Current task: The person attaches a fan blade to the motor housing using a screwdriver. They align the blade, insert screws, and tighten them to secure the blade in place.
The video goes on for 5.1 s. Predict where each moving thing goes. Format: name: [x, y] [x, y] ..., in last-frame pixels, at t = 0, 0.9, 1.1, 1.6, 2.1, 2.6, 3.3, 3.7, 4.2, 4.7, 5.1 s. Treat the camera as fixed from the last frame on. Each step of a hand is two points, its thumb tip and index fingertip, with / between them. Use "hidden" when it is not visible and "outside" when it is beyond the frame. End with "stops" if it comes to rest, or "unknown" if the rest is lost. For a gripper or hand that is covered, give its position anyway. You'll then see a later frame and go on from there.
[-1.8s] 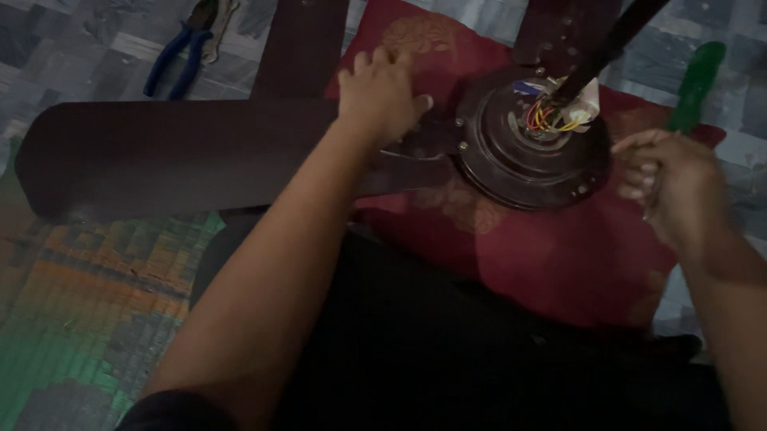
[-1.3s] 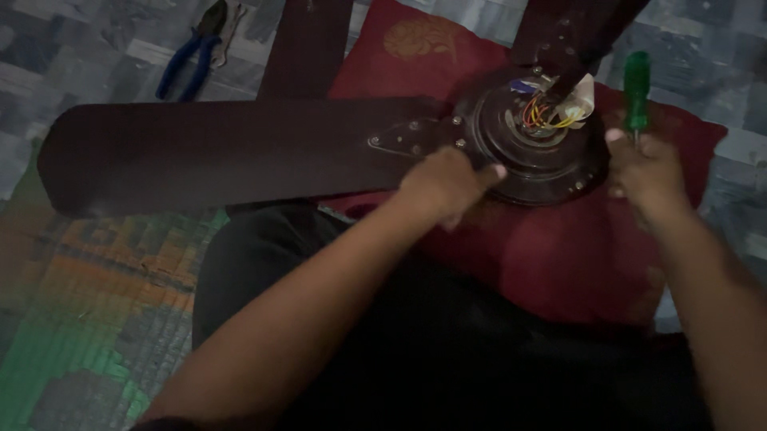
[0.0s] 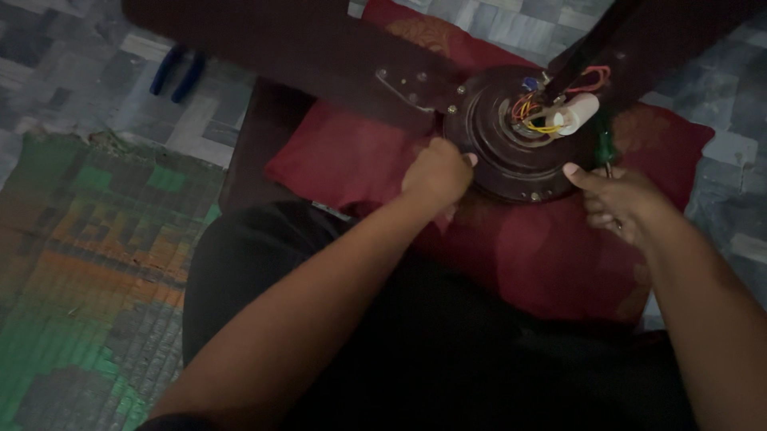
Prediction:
green-handled screwdriver: [606, 158] [611, 155] [627, 165] [672, 128] [623, 139] [603, 148] [639, 165] [661, 127] [602, 136] [641, 115] [634, 114]
left hand: [474, 154]/[440, 150] [493, 178]/[474, 179] [490, 177]/[474, 180] [478, 171]/[461, 172] [479, 172]/[451, 192] [471, 165]/[449, 184] [457, 140]/[433, 147] [456, 137]/[434, 152] [478, 159]/[435, 154] [489, 174]/[443, 150] [473, 161]/[436, 127]
right hand: [567, 167]/[595, 181] [596, 168]/[589, 188] [627, 192]/[619, 207] [659, 157]/[646, 172] [605, 178]/[614, 158] [585, 184]/[615, 178] [635, 190]/[630, 196] [643, 148]/[649, 147] [594, 158]/[601, 155] [624, 137]/[625, 135] [619, 138]/[617, 149]

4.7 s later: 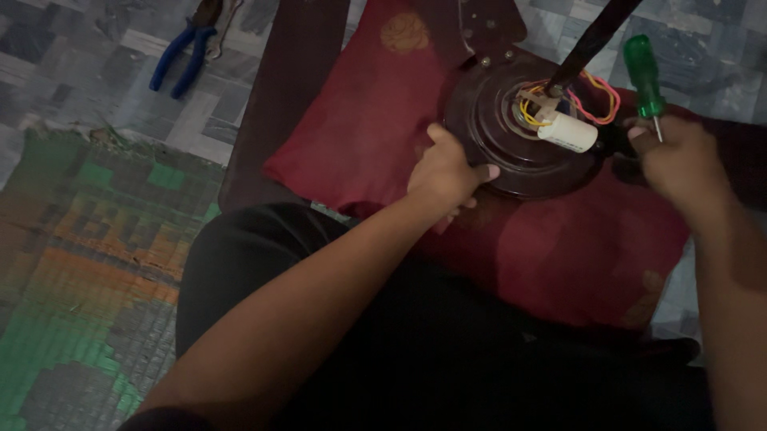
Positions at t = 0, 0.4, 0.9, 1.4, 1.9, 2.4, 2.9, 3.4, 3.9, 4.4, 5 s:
green-handled screwdriver: [652, 108] [644, 107] [624, 106] [612, 110] [607, 132] [606, 144] [604, 144] [697, 106] [693, 126] [535, 116] [410, 91]
ceiling fan motor with rod and two blades: [524, 128] [521, 120] [523, 122] [525, 120] [523, 125] [523, 134] [522, 136] [530, 142] [523, 134] stops
left hand: [495, 170]/[448, 146] [479, 156]/[441, 122] [476, 155]/[439, 106] [472, 149]/[440, 105] [461, 141]/[445, 105] [458, 150]/[438, 110] [459, 152]/[434, 124] [449, 128]/[421, 115] [439, 104]/[423, 103] [427, 85]/[414, 85] [340, 45]/[354, 69]
right hand: [634, 130]/[635, 129] [629, 132]/[627, 143] [622, 136]/[611, 135] [606, 141]/[602, 148] [585, 162]/[601, 177] [580, 173]/[604, 185] [588, 168]/[605, 183] [674, 138]/[669, 157] [645, 177]/[632, 194] [519, 160]/[504, 175] [393, 100]/[374, 106]

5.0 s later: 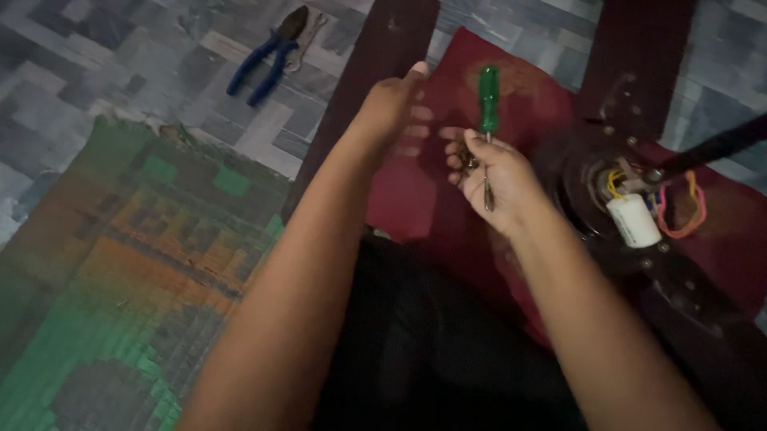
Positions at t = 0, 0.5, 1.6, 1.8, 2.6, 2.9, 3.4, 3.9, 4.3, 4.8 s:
green-handled screwdriver: [489, 126] [440, 102] [437, 103] [436, 102] [440, 91] [434, 93] [469, 91] [481, 137] [501, 188] [526, 252]
dark brown fan blade: [357, 102] [357, 102] [373, 99] [373, 100] [356, 98] [352, 92] [372, 94] [388, 131] [418, 150] [413, 186]
left hand: [423, 68]/[423, 91] [388, 73]/[376, 95] [375, 121]/[335, 116] [370, 113]/[332, 119] [333, 87]/[319, 104] [318, 71]/[304, 92] [330, 66]/[314, 97] [434, 61]/[393, 38] [473, 71]/[432, 82] [475, 128]/[440, 118]
right hand: [470, 132]/[447, 134] [422, 121]/[415, 107] [418, 119]/[418, 119] [418, 118]/[418, 117] [418, 101]/[418, 108] [410, 95]/[419, 112] [441, 89]/[461, 111] [453, 131]/[463, 145] [482, 162]/[484, 181] [546, 175]/[523, 212]

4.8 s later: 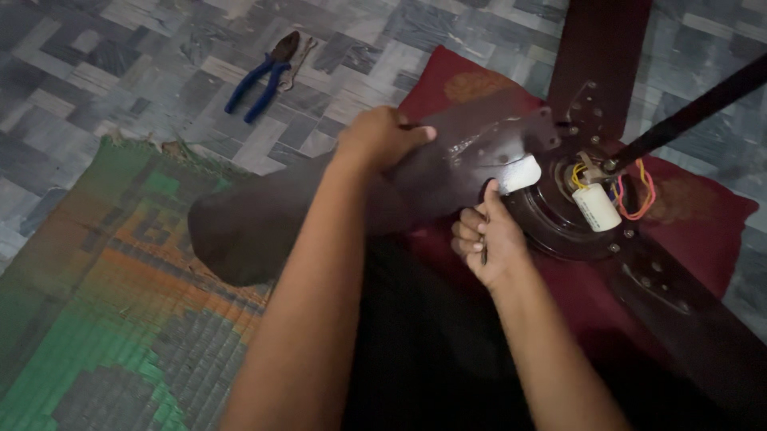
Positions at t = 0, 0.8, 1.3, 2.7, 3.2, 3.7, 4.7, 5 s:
green-handled screwdriver: [484, 245] [481, 257] [493, 241] [531, 187] [530, 181] [527, 177] [521, 191] [528, 188]
dark brown fan blade: [378, 186] [359, 203] [357, 199] [343, 198] stops
small metal washer: hidden hidden hidden hidden [509, 207] [493, 199] [486, 188] [484, 185]
small metal screw: hidden hidden hidden hidden [519, 213] [497, 212] [523, 230] hidden
left hand: [432, 138]/[405, 131] [491, 221]/[488, 129] [473, 234]/[490, 143] [446, 248]/[483, 152] [472, 241]/[479, 148] [492, 204]/[504, 194] [471, 176]/[477, 174] [478, 185]/[483, 182]
right hand: [496, 177]/[479, 210] [459, 214]/[458, 218] [473, 236]/[456, 232] [531, 204]/[529, 222] [533, 193]/[500, 197] [527, 194]/[498, 182] [522, 210]/[498, 216] [519, 208]/[504, 212]

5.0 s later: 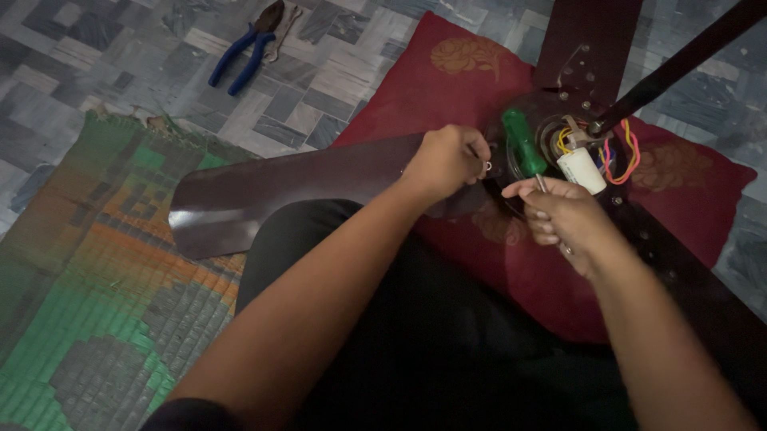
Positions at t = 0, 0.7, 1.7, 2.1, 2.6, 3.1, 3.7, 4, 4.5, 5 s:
green-handled screwdriver: [535, 168] [536, 154] [525, 159] [521, 159] [517, 161] [517, 157] [519, 158] [523, 174] [517, 171] [524, 166]
dark brown fan blade: [334, 183] [334, 183] [333, 186] [328, 185] [302, 176] [289, 168] [275, 154] [283, 158] stops
left hand: [480, 165]/[486, 162] [495, 174]/[493, 164] [449, 136]/[426, 125] [453, 143]/[432, 135] [452, 141]/[431, 130] [458, 127]/[433, 120] [453, 129]/[432, 112] stops
right hand: [524, 190]/[508, 194] [514, 185]/[509, 173] [508, 187]/[502, 174] [507, 187]/[502, 174] [505, 191]/[500, 178] [504, 185]/[500, 167] [504, 184]/[504, 161] [510, 214]/[529, 193] [499, 204]/[518, 188] [496, 203]/[515, 181]

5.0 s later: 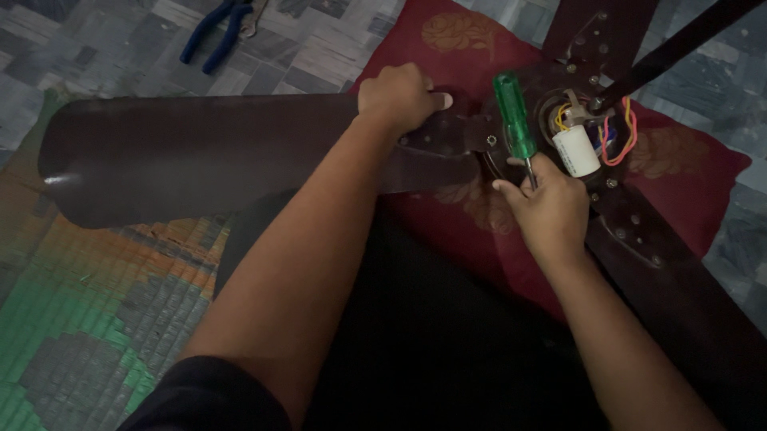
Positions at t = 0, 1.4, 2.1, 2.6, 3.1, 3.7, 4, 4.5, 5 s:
green-handled screwdriver: [524, 147] [521, 142] [511, 144] [519, 141] [521, 141] [500, 143] [504, 142] [498, 147] [510, 146]
right hand: [495, 186]/[515, 163] [509, 170]/[507, 151] [505, 173]/[499, 154] [507, 170]/[503, 146] [515, 170]/[504, 180] [495, 192]/[471, 172] [493, 191]/[483, 179] [495, 182]/[487, 187] [489, 189]/[475, 180]

